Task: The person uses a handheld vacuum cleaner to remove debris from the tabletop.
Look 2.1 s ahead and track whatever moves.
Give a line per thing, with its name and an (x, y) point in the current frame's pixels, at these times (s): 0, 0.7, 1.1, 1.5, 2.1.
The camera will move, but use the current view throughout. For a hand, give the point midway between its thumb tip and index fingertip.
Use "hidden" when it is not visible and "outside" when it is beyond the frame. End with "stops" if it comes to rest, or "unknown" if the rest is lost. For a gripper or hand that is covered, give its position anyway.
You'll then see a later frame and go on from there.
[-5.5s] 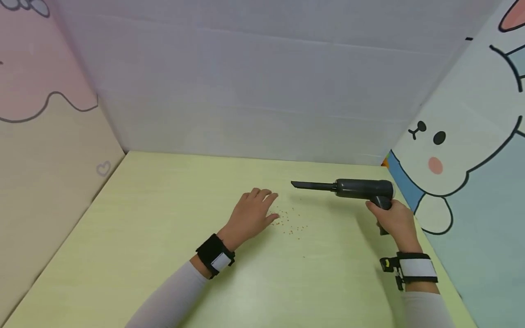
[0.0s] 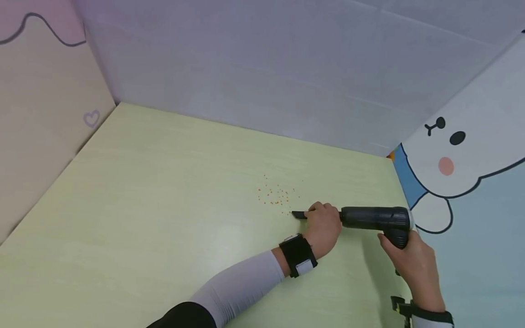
black handheld vacuum cleaner: (367, 218) (366, 216) (372, 213) (374, 210) (370, 202)
left hand: (326, 220) (326, 216) (333, 212) (334, 204) (332, 198)
right hand: (387, 239) (387, 236) (392, 235) (393, 232) (388, 224)

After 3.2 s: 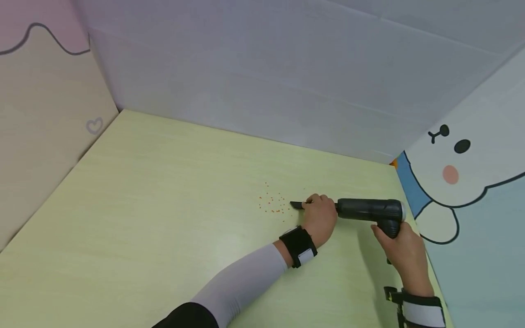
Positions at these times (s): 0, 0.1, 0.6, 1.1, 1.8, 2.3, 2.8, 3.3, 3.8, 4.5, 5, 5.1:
black handheld vacuum cleaner: (363, 210) (363, 210) (364, 215) (360, 219) (358, 218) (356, 213) (362, 210) (357, 205) (352, 207) (347, 213) (338, 211) (337, 211)
left hand: (326, 208) (326, 209) (328, 215) (323, 220) (320, 218) (320, 212) (326, 208) (324, 203) (317, 207) (310, 215) (301, 213) (299, 212)
right hand: (382, 230) (382, 231) (384, 235) (381, 240) (378, 238) (377, 233) (381, 231) (376, 227) (371, 226) (367, 232) (359, 230) (358, 230)

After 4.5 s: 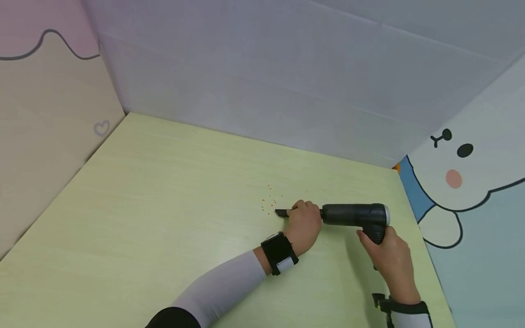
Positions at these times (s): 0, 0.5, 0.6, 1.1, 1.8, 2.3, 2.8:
black handheld vacuum cleaner: (348, 215) (339, 213) (338, 213) (333, 211) (359, 209) (351, 200) (346, 201)
left hand: (311, 216) (302, 215) (300, 213) (295, 213) (323, 207) (315, 198) (310, 201)
right hand: (368, 234) (360, 233) (359, 232) (353, 230) (379, 232) (370, 220) (366, 220)

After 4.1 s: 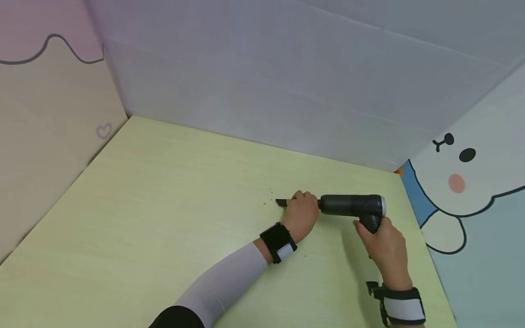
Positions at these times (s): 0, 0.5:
black handheld vacuum cleaner: (345, 205) (340, 191)
left hand: (309, 205) (307, 190)
right hand: (364, 225) (359, 210)

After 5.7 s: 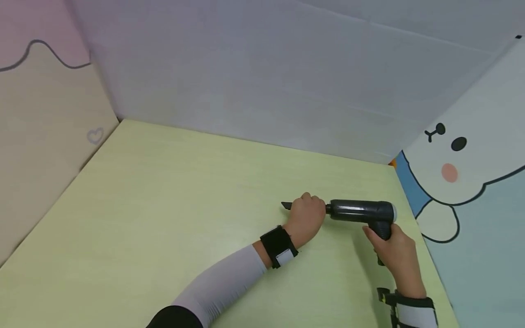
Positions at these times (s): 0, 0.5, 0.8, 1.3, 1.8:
black handheld vacuum cleaner: (355, 210) (356, 201) (362, 194) (360, 190) (359, 190)
left hand: (313, 211) (317, 199) (326, 192) stops
right hand: (373, 232) (372, 224) (377, 218) (375, 211) (373, 212)

